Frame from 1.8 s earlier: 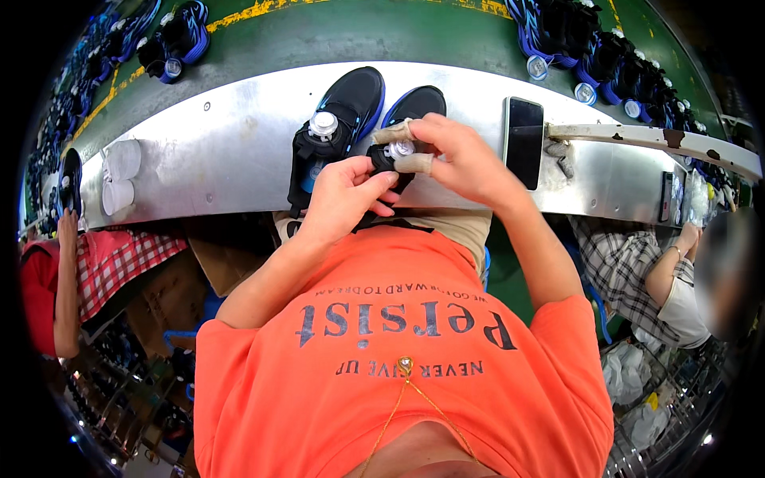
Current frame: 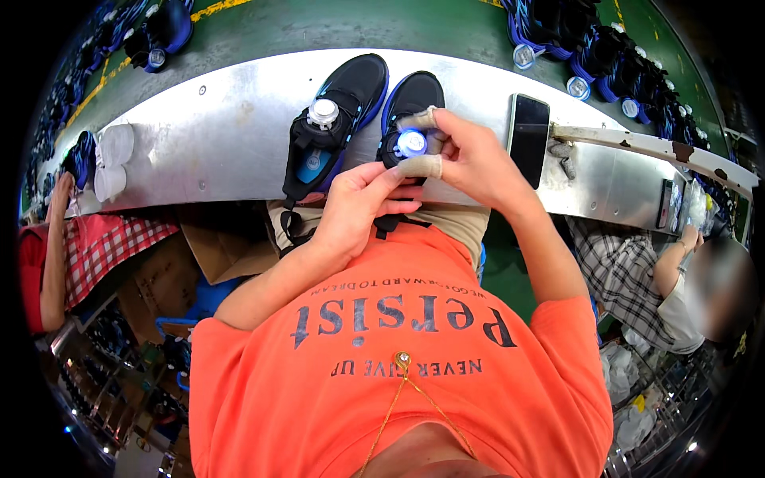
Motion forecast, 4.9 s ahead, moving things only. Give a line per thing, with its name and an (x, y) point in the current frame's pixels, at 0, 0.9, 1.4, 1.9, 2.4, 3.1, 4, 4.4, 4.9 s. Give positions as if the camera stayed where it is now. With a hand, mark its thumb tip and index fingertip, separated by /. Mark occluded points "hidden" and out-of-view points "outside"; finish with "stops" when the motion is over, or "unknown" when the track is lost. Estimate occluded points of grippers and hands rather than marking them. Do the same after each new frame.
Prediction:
black and blue dial sneaker (left foot): (332, 124) (344, 163) (352, 164) (347, 148) (336, 138) (329, 130) (220, 2) stops
black and blue dial sneaker (right foot): (409, 134) outside stops
black and blue dial sneaker (left foot): (534, 24) (534, 24) (534, 24) (534, 24) (534, 24) (534, 24) (404, 40) (301, 82) (301, 82)
black and blue dial sneaker (right foot): (571, 26) (571, 26) (571, 26) (571, 26) (571, 26) (571, 26) (465, 47) (378, 121) (386, 136)
left hand: (398, 166)/(413, 171) (349, 172)/(358, 141) (357, 173)/(358, 141) (329, 183)/(346, 184) (333, 164)/(352, 164) (351, 197)/(361, 189) (319, 66)/(317, 47) (260, 92)/(256, 76) (355, 109)/(351, 105)
right hand: (414, 162)/(406, 127) (310, 101)/(306, 83) (317, 99)/(314, 83) (334, 77)/(328, 63) (331, 155)/(318, 135) (338, 128)/(338, 110) (408, 90)/(425, 70) (383, 212)/(357, 193) (403, 145)/(381, 112)

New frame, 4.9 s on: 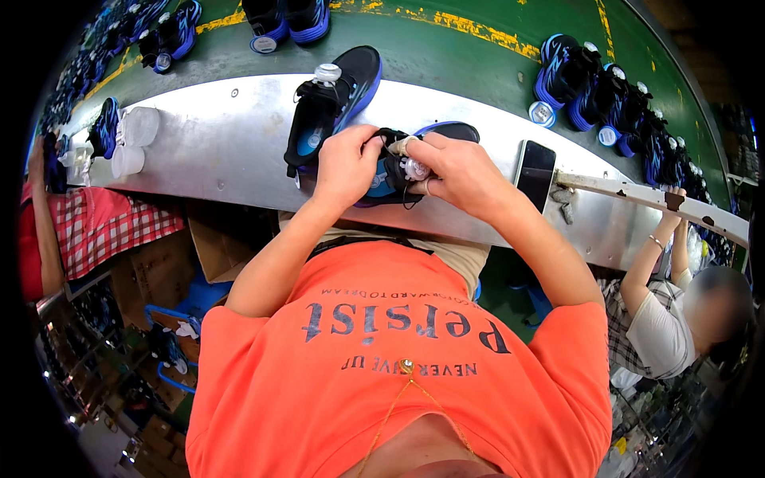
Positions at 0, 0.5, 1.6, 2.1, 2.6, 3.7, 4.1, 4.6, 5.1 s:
black and blue dial sneaker (left foot): (331, 105) (331, 105) (349, 148) (367, 148) (376, 147) (394, 163) (404, 170) (413, 166) (413, 166)
black and blue dial sneaker (right foot): (404, 167) (409, 163) (414, 194) (414, 194) (414, 194) (449, 192) (457, 195) (470, 187) (471, 189)
left hand: (377, 139)/(373, 135) (402, 186)/(395, 197) (323, 137)/(327, 124) (340, 134)/(332, 141) (368, 163)/(370, 172) (415, 168)/(417, 148) (411, 171)/(419, 145) (442, 205)/(434, 200) (456, 214)/(464, 217)
right hand: (417, 177)/(401, 145) (419, 182)/(416, 152) (385, 136)/(340, 105) (387, 162)/(367, 129) (392, 157)/(373, 127) (444, 195)/(443, 169) (454, 203)/(449, 175) (461, 197)/(464, 171) (471, 209)/(464, 176)

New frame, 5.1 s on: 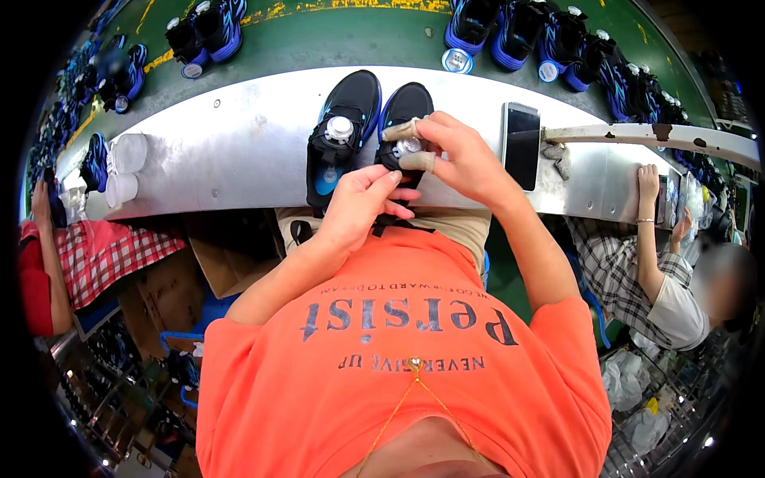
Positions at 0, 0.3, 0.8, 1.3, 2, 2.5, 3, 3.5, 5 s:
black and blue dial sneaker (left foot): (342, 136) (342, 136) (342, 136) (342, 136) (347, 137) (348, 170) (351, 171) (351, 148) (218, 42)
black and blue dial sneaker (right foot): (403, 143) (403, 143) (403, 142) (406, 142) (402, 154) (402, 154) (402, 154) (409, 155) (254, 28)
black and blue dial sneaker (right foot): (519, 31) (519, 31) (519, 31) (519, 31) (519, 31) (519, 31) (519, 31) (519, 31) (407, 156)
left hand: (397, 173)/(410, 176) (396, 174)/(411, 177) (398, 170)/(410, 178) (399, 171)/(415, 176) (350, 132)/(347, 107) (349, 164)/(358, 134) (354, 169)/(345, 138) (392, 215)/(394, 193) (384, 152)/(385, 136)
right hand: (409, 164)/(395, 134) (406, 162)/(396, 132) (402, 164)/(393, 142) (408, 167)/(399, 140) (377, 87)/(376, 63) (327, 110)/(320, 95) (328, 109)/(323, 96) (413, 88)/(403, 78) (433, 160)/(422, 127)

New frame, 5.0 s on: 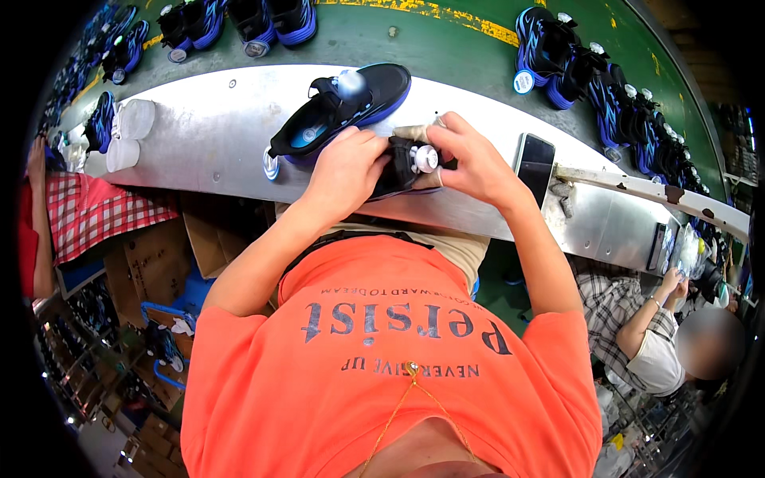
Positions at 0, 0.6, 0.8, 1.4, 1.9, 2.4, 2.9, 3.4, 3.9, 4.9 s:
black and blue dial sneaker (left foot): (341, 110) (341, 110) (341, 110) (341, 110) (335, 115) (363, 129) (367, 131) (365, 133) (370, 139) (379, 140)
black and blue dial sneaker (right foot): (404, 167) (415, 190) (412, 182) (417, 179) (416, 192) (416, 192) (416, 192) (416, 192) (416, 192) (427, 171)
left hand: (381, 160)/(385, 145) (388, 180)/(379, 189) (399, 197)/(393, 209) (409, 201)/(411, 212) (313, 107)/(312, 100) (337, 105)/(339, 103) (349, 117)/(333, 137) (364, 154)/(361, 167) (366, 145)/(351, 152) (422, 214)/(418, 225)
right hand: (429, 175)/(424, 141) (429, 194)/(416, 170) (433, 200)/(419, 172) (421, 198)/(421, 171) (364, 124)/(339, 67) (377, 138)/(352, 96) (382, 146)/(362, 111) (371, 144)/(368, 120) (389, 149)/(386, 119) (436, 203)/(429, 161)

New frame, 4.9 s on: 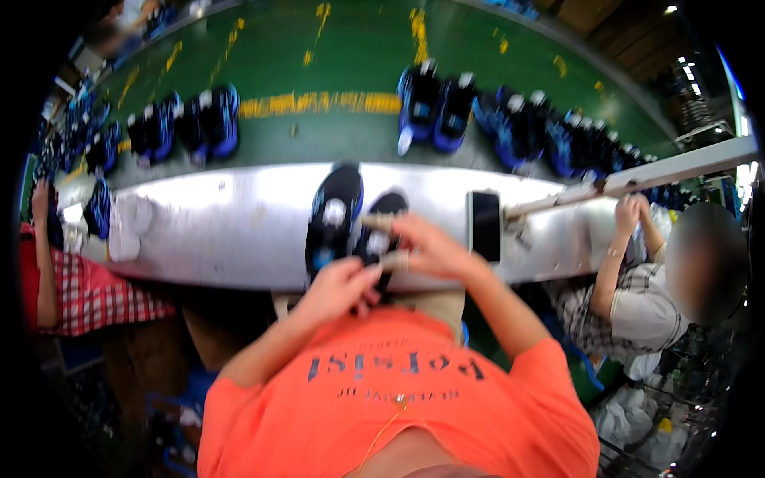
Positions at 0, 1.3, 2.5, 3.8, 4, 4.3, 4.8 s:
black and blue dial sneaker (left foot): (333, 221) (333, 221) (341, 238) (344, 239) (342, 237) (337, 226) (340, 227)
black and blue dial sneaker (right foot): (378, 239) (388, 239) (389, 254) stops
left hand: (377, 272)/(378, 283) (390, 270)/(400, 272) (346, 225)/(349, 210) (354, 239)/(341, 217) (346, 242)/(346, 220) (333, 259)/(348, 268) (333, 251)/(350, 252)
right hand: (386, 261)/(375, 230) (389, 257)/(380, 235) (323, 186)/(321, 170) (323, 188)/(319, 176) (325, 186)/(320, 177) (347, 238)/(332, 222) (350, 241)/(337, 226)

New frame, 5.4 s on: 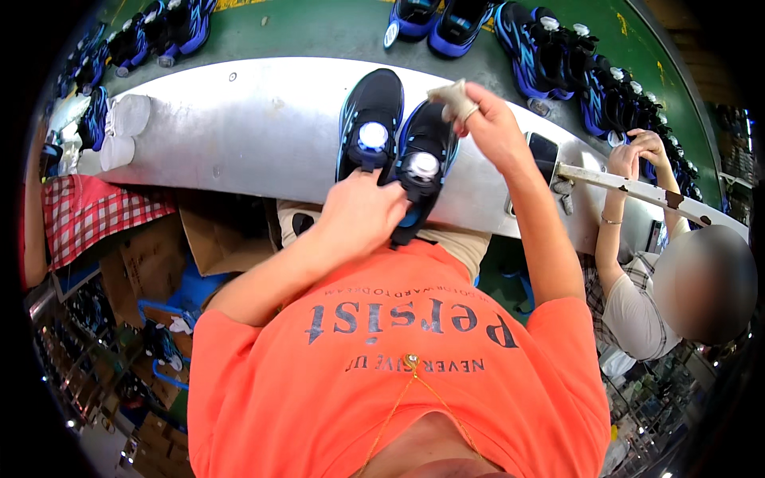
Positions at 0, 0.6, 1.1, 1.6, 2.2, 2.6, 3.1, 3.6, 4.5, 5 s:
black and blue dial sneaker (left foot): (369, 134) (217, 7) stops
black and blue dial sneaker (right foot): (422, 167) outside stops
black and blue dial sneaker (left foot): (415, 14) outside (379, 98) (379, 98) (379, 98) (379, 98) (379, 98) (379, 98) (388, 125) (373, 129)
black and blue dial sneaker (right foot): (460, 24) (456, 11) (426, 164) (424, 164) (422, 171) (421, 167) (421, 165) (417, 173) (416, 187) (416, 187)
left hand: (401, 207)/(393, 200) (423, 29)/(416, 7) (344, 154)/(364, 135) (393, 149)/(395, 140) (396, 146)/(387, 157) (411, 184)/(404, 197) (411, 187)/(404, 198) (392, 164)/(389, 162) (378, 139)/(370, 150) (373, 149)/(379, 155)
right hand: (447, 97)/(430, 97) (445, 46)/(456, 24) (401, 228)/(395, 208) (441, 175)/(427, 141) (437, 177)/(427, 148) (432, 178)/(436, 156) (427, 188)/(436, 160) (449, 165)/(441, 132) (398, 141)/(376, 106) (382, 136)/(385, 112)

